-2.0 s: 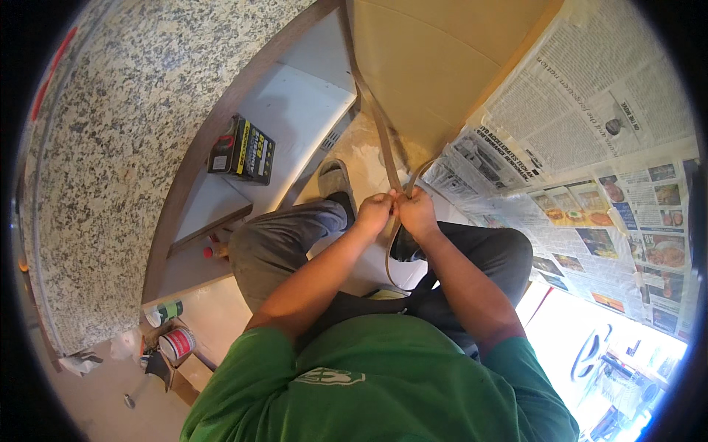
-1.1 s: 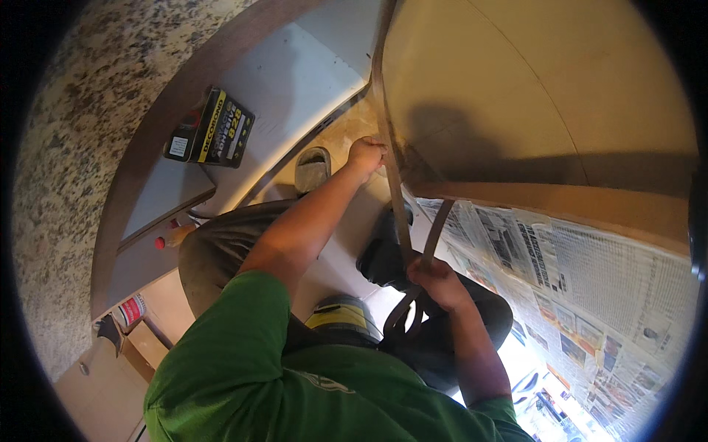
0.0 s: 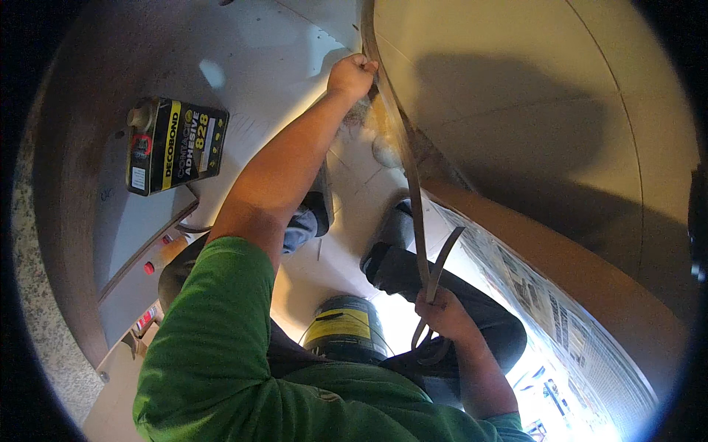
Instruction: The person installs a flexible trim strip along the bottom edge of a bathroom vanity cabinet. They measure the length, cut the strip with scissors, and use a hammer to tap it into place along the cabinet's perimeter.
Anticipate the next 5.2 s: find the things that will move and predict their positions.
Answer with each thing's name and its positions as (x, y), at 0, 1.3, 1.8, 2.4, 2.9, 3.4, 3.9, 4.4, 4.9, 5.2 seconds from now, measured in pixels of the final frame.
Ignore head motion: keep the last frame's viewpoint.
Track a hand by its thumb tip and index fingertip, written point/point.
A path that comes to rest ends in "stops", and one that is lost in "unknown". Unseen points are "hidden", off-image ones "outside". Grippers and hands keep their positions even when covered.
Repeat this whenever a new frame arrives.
brown flexible trim strip: (414, 188) (406, 183) (403, 180) (399, 179) (398, 182) (402, 182) (416, 181) (401, 181) stops
left hand: (376, 64)/(366, 68) (367, 49)/(358, 61) (369, 29)/(352, 38) (372, 69)/(362, 79) (372, 64)/(367, 76) (371, 68)/(369, 78) (368, 65)/(368, 77) (368, 65)/(364, 80) (370, 63)/(368, 80) (369, 65)/(361, 82)
right hand: (418, 304)/(420, 308) (401, 307)/(402, 307) (400, 304)/(403, 304) (400, 304)/(402, 302) (403, 304)/(402, 299) (403, 307)/(404, 291) (408, 309)/(410, 297) (406, 310)/(406, 291) (402, 306)/(398, 285) (401, 305)/(398, 282)

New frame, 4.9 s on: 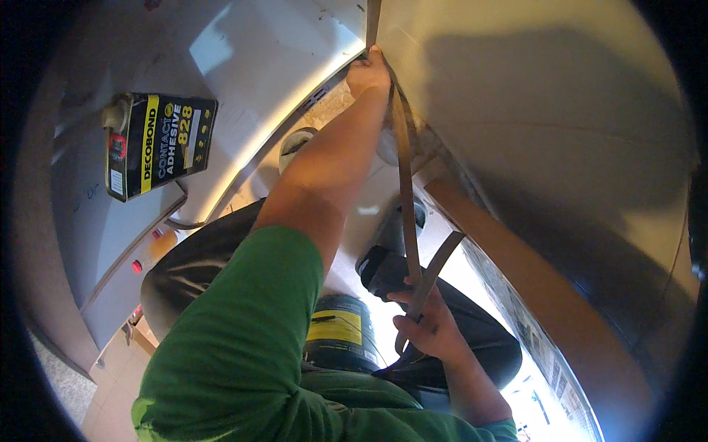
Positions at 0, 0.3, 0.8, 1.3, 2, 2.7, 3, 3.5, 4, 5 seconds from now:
brown flexible trim strip: (406, 182) (405, 180) (410, 179) (402, 172) (401, 170) (404, 162) (404, 165) (404, 172) (413, 195) (401, 199)
left hand: (377, 49)/(373, 67) (375, 50)/(366, 69) (369, 54)/(346, 42) (373, 50)/(344, 27) (373, 46)/(346, 27) (375, 24)/outside (375, 7)/outside (370, 18)/outside (399, 307)/(392, 279) (431, 282)/(439, 264)
right hand: (397, 323)/(394, 300) (396, 322)/(394, 298) (401, 306)/(406, 285) (398, 301)/(400, 282) (398, 299)/(399, 280) (398, 302)/(398, 286) (398, 306)/(397, 288) (399, 296)/(399, 276) (399, 263)/(399, 258) (424, 232)/(418, 231)

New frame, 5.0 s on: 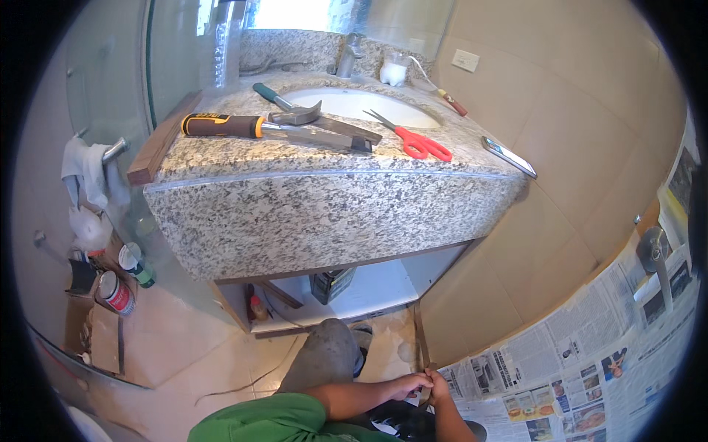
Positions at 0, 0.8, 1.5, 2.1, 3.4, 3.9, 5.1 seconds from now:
brown flexible trim strip: (424, 348) (425, 365) (418, 356) (418, 356) (415, 352) (423, 314) (410, 323)
flat metal scraper blade: (345, 129) (345, 129) (357, 129) (367, 131) (530, 252) (427, 335) (404, 311)
left hand: (432, 383)/(434, 382) (435, 381)/(434, 379) (432, 385)/(433, 384) (431, 385)/(432, 384) (426, 386)/(424, 387) (419, 387)/(421, 389) (388, 419)/(394, 404)
right hand: (427, 370)/(423, 372) (448, 354)/(451, 355) (338, 127)/(358, 120) (344, 135)/(365, 129) (527, 253)/(518, 243) (432, 326)/(433, 325) (401, 307)/(412, 302)

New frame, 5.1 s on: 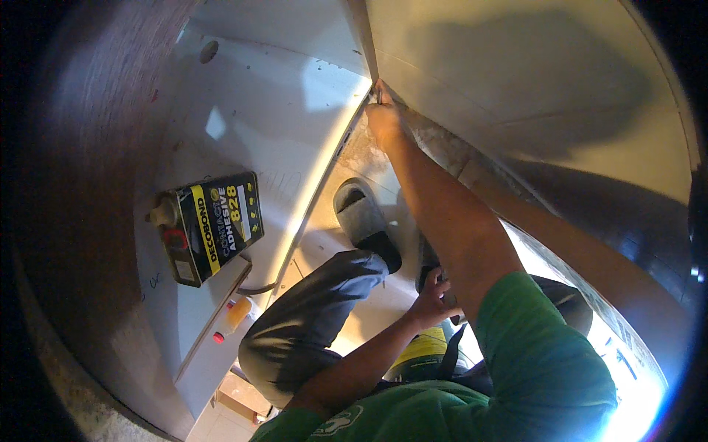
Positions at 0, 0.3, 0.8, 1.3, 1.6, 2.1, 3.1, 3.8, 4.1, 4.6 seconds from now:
brown flexible trim strip: (400, 119) (405, 125) (417, 148) (414, 146) (414, 144) (416, 155) (413, 154) (413, 156) (414, 163) (413, 156)
flat metal scraper blade: (378, 99) (380, 112) (380, 121) (374, 108) (376, 119) (374, 113) (360, 115) stops
left hand: (462, 311)/(460, 277) (463, 312)/(462, 280) (458, 310)/(455, 278) (457, 310)/(455, 279) (456, 308)/(451, 278) (452, 310)/(445, 275) (448, 312)/(445, 282) (450, 308)/(441, 275) (451, 303)/(437, 265) (445, 311)/(441, 278)
right hand: (366, 107)/(377, 82) (370, 107)/(373, 89) (371, 111)/(376, 95) (361, 114)/(368, 88) (370, 106)/(372, 97) (369, 99)/(364, 98) (372, 88)/(365, 87) (370, 95)/(362, 96) (379, 95)/(369, 95) (377, 90)/(367, 94)

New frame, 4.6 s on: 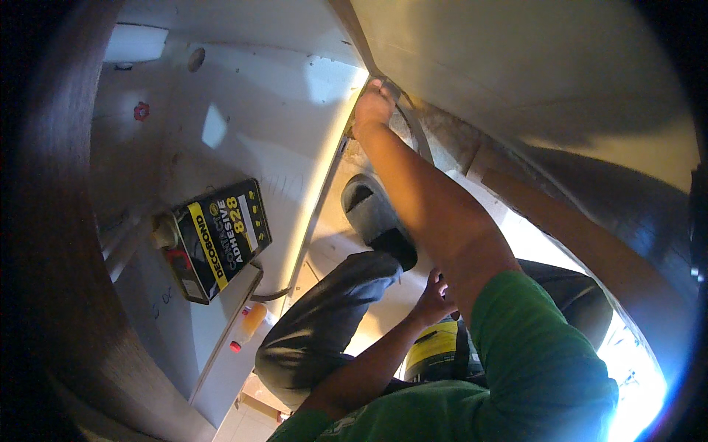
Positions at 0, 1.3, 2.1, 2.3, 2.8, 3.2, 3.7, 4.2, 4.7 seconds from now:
brown flexible trim strip: (423, 146) (424, 146) (422, 142) (425, 144) (416, 135) (441, 257) (442, 264) (445, 256) (444, 258)
flat metal scraper blade: (363, 105) (365, 104) (363, 105) (366, 104) (363, 101) (376, 98) (367, 102) stops
right hand: (378, 79)/(368, 84) (375, 83)/(369, 84) (365, 81)/(365, 82) (373, 81)/(369, 83) (370, 78)/(366, 78) (372, 76)/(370, 73) (370, 77)/(369, 75) (370, 73)/(363, 69) (375, 70)/(362, 68)

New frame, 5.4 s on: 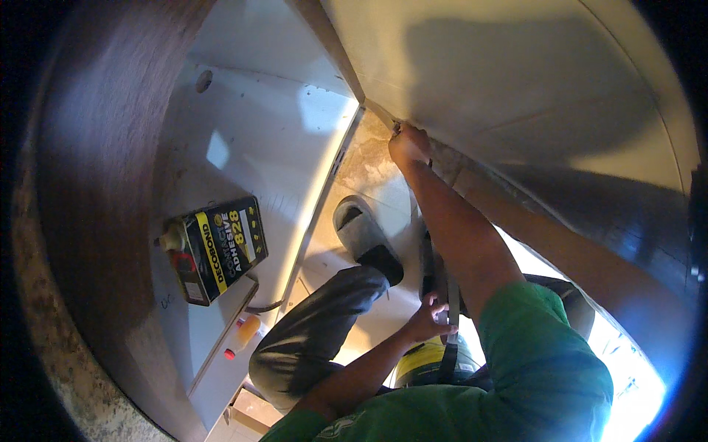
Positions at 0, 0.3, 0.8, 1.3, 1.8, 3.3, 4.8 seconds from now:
brown flexible trim strip: (418, 221) (415, 209) (456, 251) (430, 215) (408, 223) (422, 238) (473, 317)
flat metal scraper blade: (403, 135) (399, 128) (410, 132) (411, 153) (369, 136) (363, 126) (437, 179)
left hand: (454, 331)/(451, 307) (454, 330)/(451, 303) (458, 337)/(458, 307) (462, 347)/(465, 331) (459, 345)/(463, 325) (462, 348)/(464, 333) (453, 362)/(460, 343)
right hand: (395, 135)/(400, 130) (395, 128)/(398, 126) (406, 132)/(411, 132) (402, 135)/(406, 135) (369, 114)/(369, 116) (363, 106)/(370, 112) (431, 185)/(437, 176)

